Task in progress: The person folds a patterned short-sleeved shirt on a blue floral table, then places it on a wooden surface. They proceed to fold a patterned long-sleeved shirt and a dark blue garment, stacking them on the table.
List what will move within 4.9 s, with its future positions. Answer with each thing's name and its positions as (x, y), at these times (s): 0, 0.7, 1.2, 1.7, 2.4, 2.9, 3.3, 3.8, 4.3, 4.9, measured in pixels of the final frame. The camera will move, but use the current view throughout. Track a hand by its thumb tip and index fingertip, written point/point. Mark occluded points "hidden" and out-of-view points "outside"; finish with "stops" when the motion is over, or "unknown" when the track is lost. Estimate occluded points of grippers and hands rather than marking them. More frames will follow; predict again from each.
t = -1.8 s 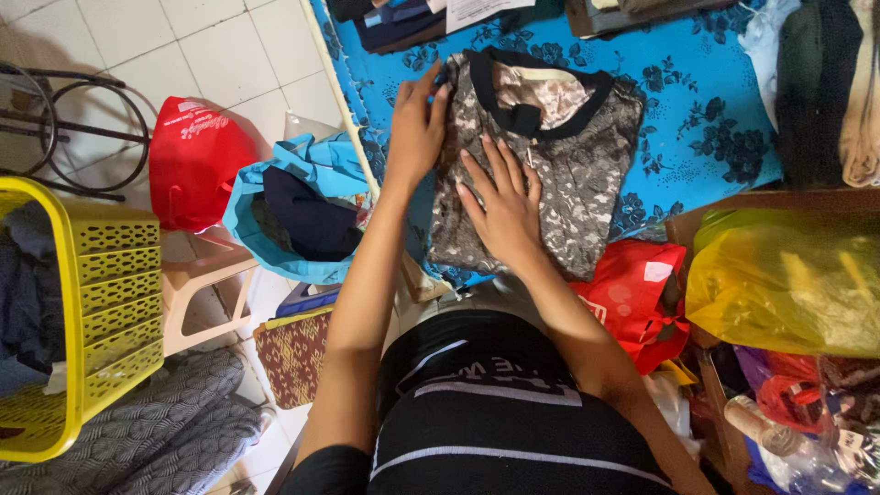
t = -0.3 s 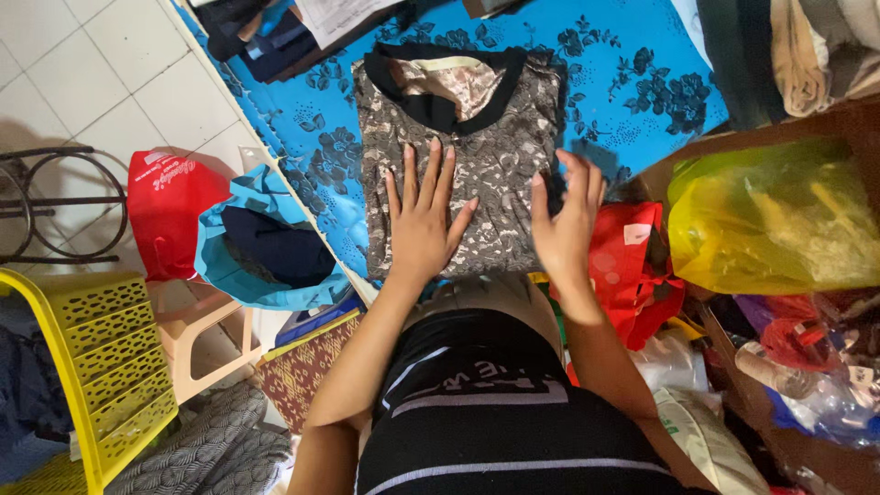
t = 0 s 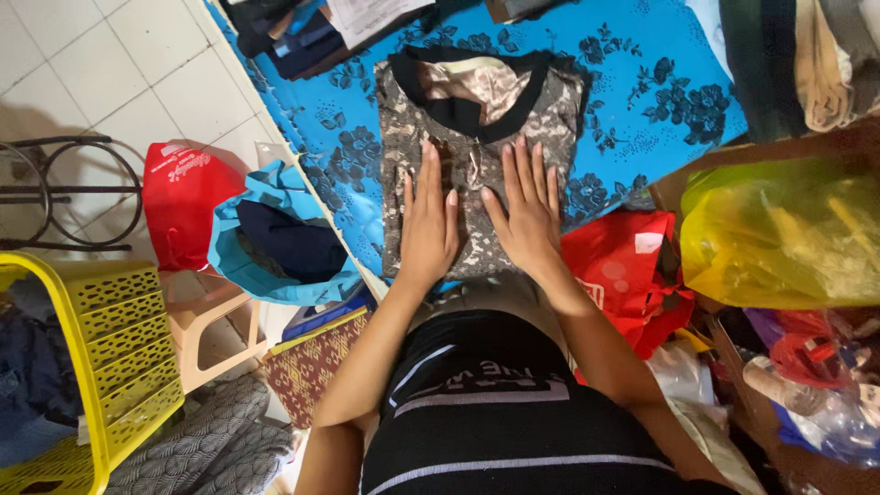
brown patterned shirt with black collar: (480, 162) (468, 149) (466, 131) (464, 116) (454, 103) (449, 106) (451, 110) (444, 105) (440, 95) (451, 106)
left hand: (452, 193)/(432, 147) (465, 154)/(438, 95) (457, 132)/(414, 97) (449, 125)/(412, 75) (438, 94)/(373, 45) (438, 96)/(374, 47) (438, 97)/(375, 48) (436, 97)/(370, 45) (436, 103)/(395, 35) (456, 84)/(417, 24)
right hand: (483, 195)/(507, 147) (498, 147)/(479, 106) (485, 103)/(494, 70) (363, 53)/(352, 27) (396, 25)/(402, 6) (399, 26)/(400, 17) (403, 25)/(400, 11) (398, 13)/outside (450, 61)/(438, 33) (516, 29)/(517, 18)

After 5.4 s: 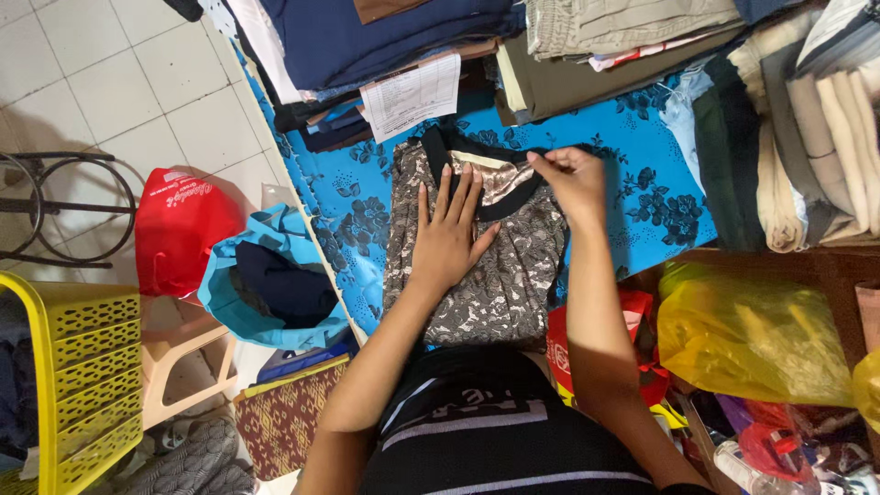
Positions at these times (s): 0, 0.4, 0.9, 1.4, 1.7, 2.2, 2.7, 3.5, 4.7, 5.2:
brown patterned shirt with black collar: (480, 239) (480, 237) (476, 236) (480, 239) (478, 240) (477, 243) (487, 251) (494, 268) (508, 253) (508, 253)
left hand: (498, 227)/(475, 174) (498, 225)/(474, 173) (495, 225)/(474, 172) (496, 218)/(451, 162) (488, 214)/(454, 164) (484, 219)/(450, 170) (431, 225)/(435, 185) (427, 320)/(405, 283) (396, 348)/(399, 305) (520, 292)/(500, 241)
right hand: (531, 155)/(541, 157) (541, 155)/(544, 163) (552, 158)/(546, 146) (518, 196)/(527, 176) (514, 199)/(523, 162) (498, 191)/(526, 148) (521, 202)/(551, 161) (503, 304)/(526, 264) (542, 289)/(550, 259) (563, 310)/(587, 272)

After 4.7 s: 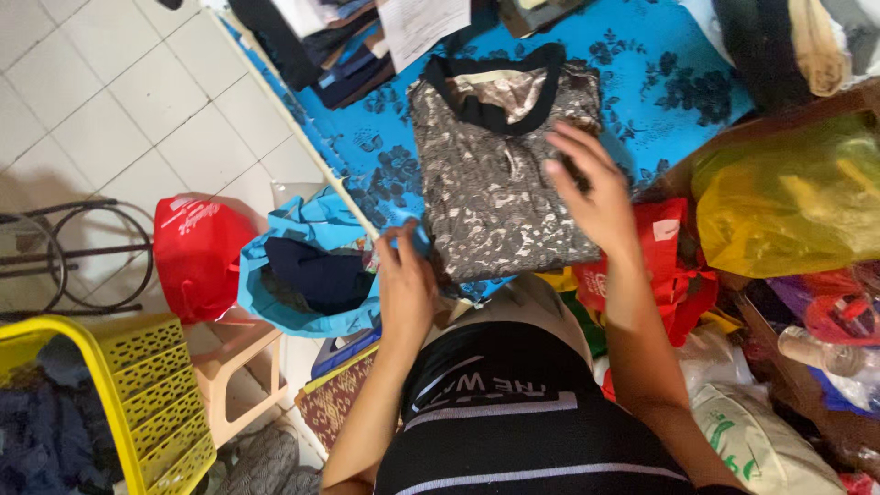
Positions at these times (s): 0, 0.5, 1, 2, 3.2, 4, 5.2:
brown patterned shirt with black collar: (507, 168) (507, 168) (507, 168) (513, 155) (482, 159) stops
left hand: (414, 265)/(408, 220) (526, 181)/(495, 133) (520, 181)/(491, 139) (512, 171)/(507, 167) (477, 170)/(468, 135) (501, 162)/(488, 118) (471, 192)/(429, 149)
right hand: (547, 168)/(550, 135) (576, 193)/(593, 146) (538, 177)/(541, 140) (519, 151)/(522, 149) (529, 117)/(535, 83) (509, 92)/(517, 61) (483, 197)/(495, 149)

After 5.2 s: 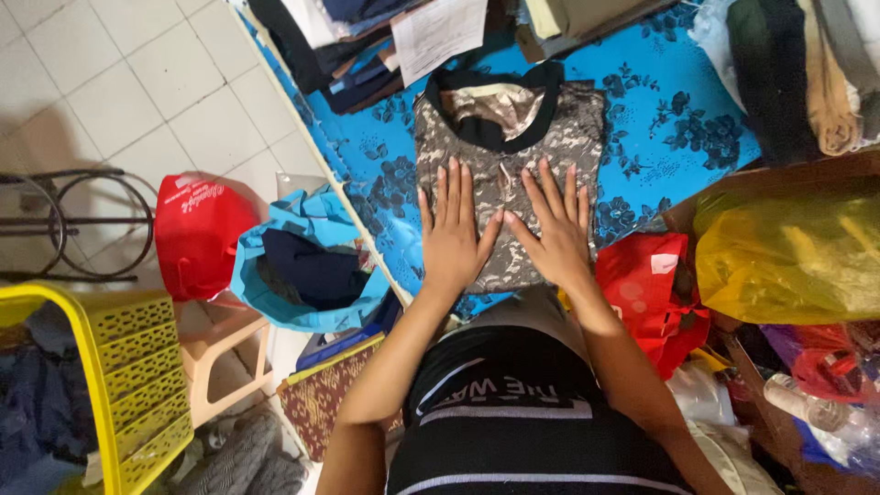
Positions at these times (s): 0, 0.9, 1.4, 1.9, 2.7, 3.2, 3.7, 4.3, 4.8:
brown patterned shirt with black collar: (507, 182) (531, 165) (512, 170) (512, 170) (538, 195) (555, 210) (513, 333) outside outside
left hand: (499, 214)/(462, 168) (472, 214)/(441, 181) (484, 205)/(458, 160) (462, 196)/(440, 157) (460, 243)/(448, 228) (488, 227)/(462, 220) (469, 410)/(442, 388) outside outside
right hand: (509, 219)/(525, 172) (436, 141)/(434, 91) (544, 174)/(566, 132) (579, 195)/(606, 157) (598, 227)/(605, 220) (607, 233)/(608, 216) (575, 321)/(560, 278) outside outside

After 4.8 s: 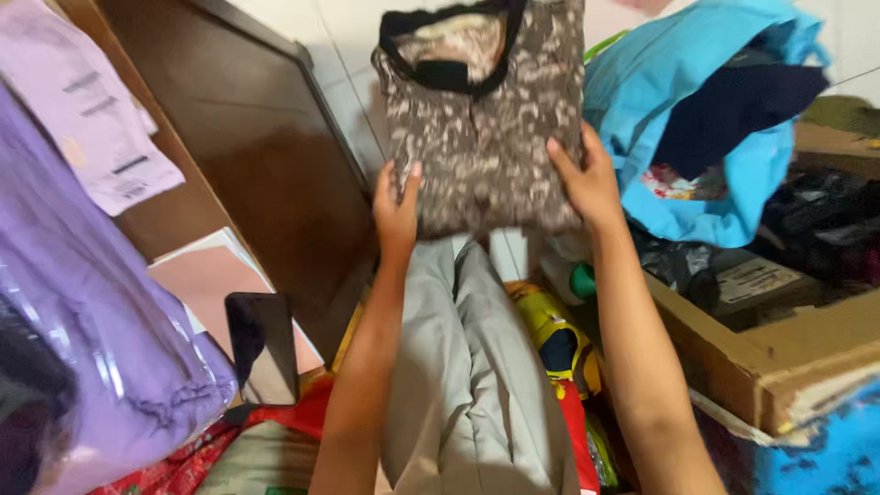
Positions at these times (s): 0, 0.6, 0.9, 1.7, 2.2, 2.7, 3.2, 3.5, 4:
brown patterned shirt with black collar: (484, 121) (452, 68) (435, 65) (489, 161) stops
beige patterned garment: hidden hidden hidden hidden hidden hidden hidden (700, 188) (771, 139)
grey-blue patterned garment: hidden hidden hidden hidden (785, 116) (785, 116) (744, 144) (785, 139) (850, 194)
dark navy garment: (736, 113) (736, 113) (736, 113) (736, 113) (621, 139) (638, 151) (654, 176) stops
left hand: (416, 176)/(408, 165) (415, 145)/(393, 128) (439, 130)/(432, 95) (612, 140)/(645, 97) (655, 152)/(687, 108) (645, 147)/(685, 98) (644, 147)/(689, 98) (651, 152)/(691, 99) (650, 171)/(710, 114)
right hand: (551, 147)/(562, 122) (534, 102)/(542, 91) (466, 109)/(470, 73) (640, 135)/(664, 122) (707, 144)/(766, 132) (665, 161)/(733, 139) (646, 183)/(691, 175) (658, 214)/(685, 189) (759, 238)/(798, 222)

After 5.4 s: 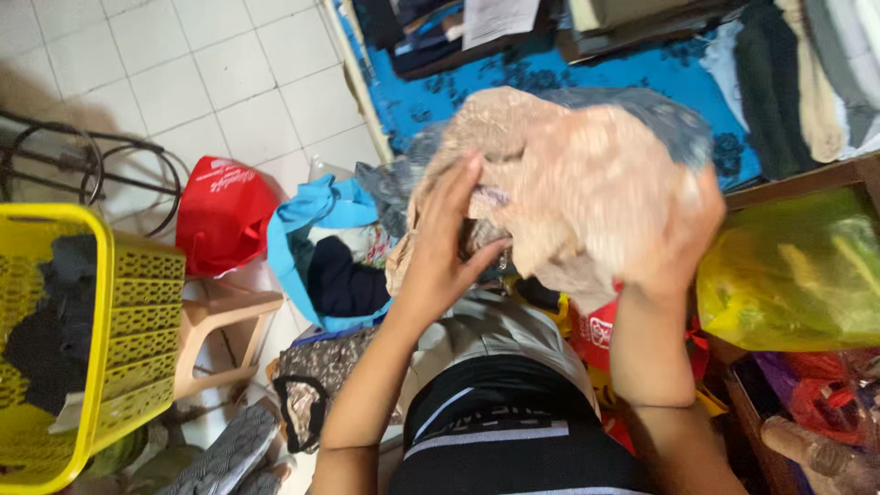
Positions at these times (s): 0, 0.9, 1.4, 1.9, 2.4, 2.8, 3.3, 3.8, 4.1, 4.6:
beige patterned garment: (550, 193) (543, 191) (670, 187) (542, 194) (548, 204) (535, 210) (553, 231) (584, 231) (586, 215) (653, 168)
grey-blue patterned garment: (626, 117) (778, 123) (778, 123) (778, 123) (778, 123) (778, 123) (778, 123) (778, 123) (778, 123) hidden
left hand: (509, 245)/(483, 157) (458, 265)/(449, 218) (476, 261)/(501, 207) (486, 237)/(445, 199) (513, 205)/(505, 197) (525, 172)/(501, 181) (554, 194)/(560, 196) (602, 171)/(601, 171) (531, 199)/(543, 150) (564, 149)/(586, 101)
right hand: (646, 165)/(692, 135) (594, 179)/(589, 145) (807, 84)/(812, 72) (602, 176)/(615, 135) (574, 184)/(562, 166) (556, 255)/(557, 242) (599, 214)/(578, 138) (598, 174)/(581, 165) (648, 137)/(638, 142) (709, 118)/(697, 80)

